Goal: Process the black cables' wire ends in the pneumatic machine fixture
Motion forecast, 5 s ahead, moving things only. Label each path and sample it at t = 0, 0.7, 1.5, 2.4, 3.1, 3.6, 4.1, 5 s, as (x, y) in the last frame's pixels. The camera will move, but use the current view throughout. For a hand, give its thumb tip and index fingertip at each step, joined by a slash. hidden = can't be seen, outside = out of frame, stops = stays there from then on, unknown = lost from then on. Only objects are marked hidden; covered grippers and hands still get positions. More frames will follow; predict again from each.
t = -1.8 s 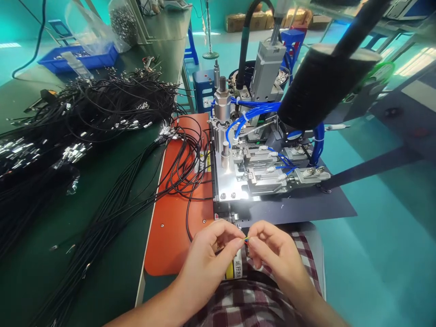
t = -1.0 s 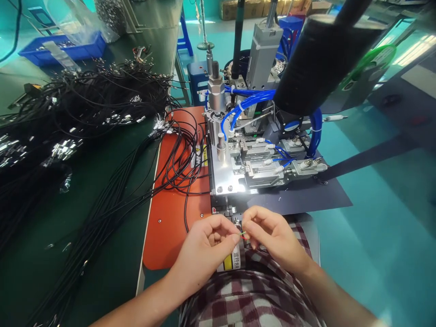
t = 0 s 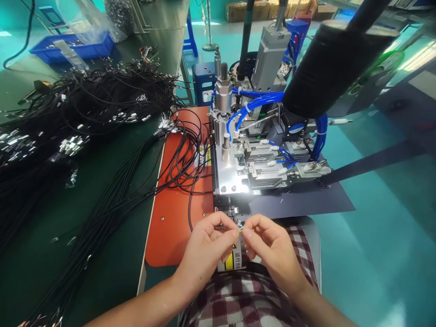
right hand: (242, 228)/(245, 236) (243, 231)/(246, 241) (258, 224)/(259, 234) (240, 237)/(241, 241) (245, 234)/(247, 242) (241, 235)/(245, 242) (243, 235)/(243, 234) (244, 233)/(246, 241)

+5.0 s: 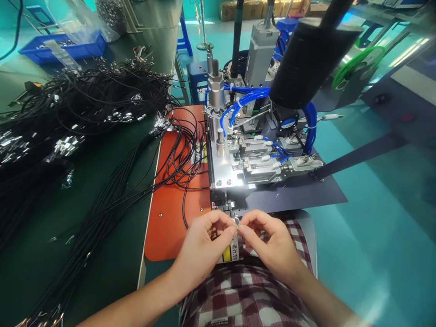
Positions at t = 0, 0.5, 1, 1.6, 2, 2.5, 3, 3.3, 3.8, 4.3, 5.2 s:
black cable with colored wire ends: (183, 203) (182, 201) (178, 196) stops
left hand: (239, 227)/(237, 232) (230, 227)/(242, 227) (227, 213)/(234, 210) (224, 214)/(235, 208) stops
right hand: (240, 226)/(242, 233) (239, 218)/(245, 227) (237, 202)/(242, 211) (238, 203)/(241, 209) (239, 204)/(241, 210) (241, 205)/(241, 211) (241, 205)/(241, 212) (240, 206)/(241, 212) (240, 204)/(241, 209) (235, 202)/(234, 207) (239, 202)/(238, 209)

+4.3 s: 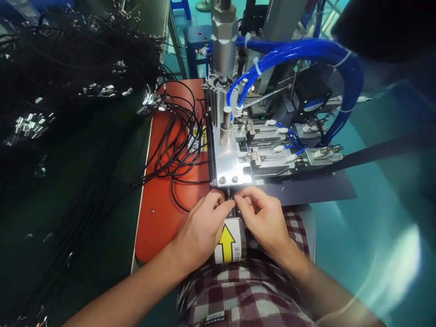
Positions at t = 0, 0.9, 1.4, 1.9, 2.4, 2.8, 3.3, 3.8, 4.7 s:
left hand: (223, 210)/(237, 205) (222, 211)/(235, 202) (222, 209)/(235, 201) (222, 210)/(234, 202) (221, 212)/(233, 202) (216, 215)/(229, 202) (213, 212)/(226, 201) (219, 214)/(230, 205) (219, 215)/(230, 204)
right hand: (237, 198)/(236, 203) (241, 197)/(240, 204) (239, 206)/(239, 211) (244, 202)/(241, 206) (244, 195)/(241, 204) (238, 194)/(241, 206) (240, 195)/(240, 206) (246, 192)/(240, 205) (239, 197)/(241, 208)

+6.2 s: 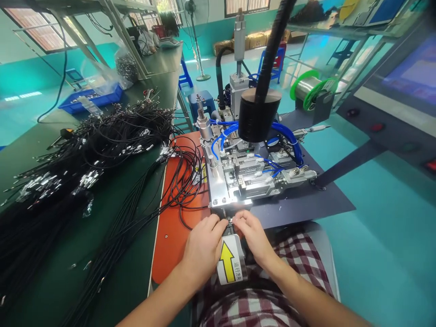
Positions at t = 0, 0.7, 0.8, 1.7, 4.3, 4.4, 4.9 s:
black cable with colored wire ends: (180, 212) (178, 216) (179, 215) (183, 219) (154, 249) stops
black cable with colored wire ends: hidden hidden hidden hidden (186, 233) (190, 235) (178, 241)
left hand: (220, 233)/(229, 226) (220, 233)/(229, 226) (221, 233)/(230, 226) (185, 254)/(199, 232) (232, 284)/(235, 295) (214, 267)/(219, 280) (230, 249)/(233, 255)
right hand: (232, 219)/(237, 225) (235, 216)/(238, 225) (235, 216)/(238, 226) (237, 216)/(238, 225) (248, 295)/(234, 295) (244, 288)/(236, 279) (241, 239)/(241, 240)

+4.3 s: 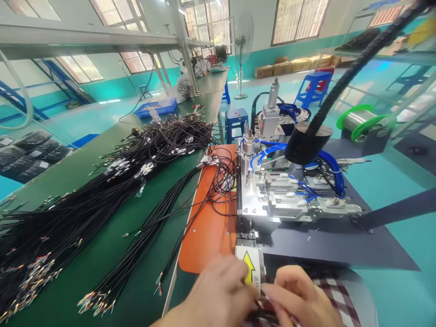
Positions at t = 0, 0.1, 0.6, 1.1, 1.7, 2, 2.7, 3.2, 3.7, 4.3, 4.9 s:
black cable with colored wire ends: (217, 227) (221, 229) (208, 232) (220, 218) (223, 213) (219, 213) (220, 213) stops
left hand: (255, 284)/(255, 299) (240, 263)/(241, 279) (255, 254)/(256, 262) (259, 240)/(264, 235) (259, 240)/(266, 244) (255, 242)/(255, 236) (255, 238)/(253, 247) (256, 240)/(253, 246) (255, 241)/(253, 242) (258, 246)/(254, 248) (258, 246)/(254, 251)
right hand: (268, 305)/(255, 296) (265, 295)/(258, 283) (266, 249)/(265, 250) (267, 236)/(267, 246) (261, 244)/(257, 255) (256, 240)/(260, 256) (261, 242)/(261, 247) (258, 242)/(260, 247) (259, 236)/(261, 247) (257, 243)/(261, 255) (258, 244)/(259, 255)

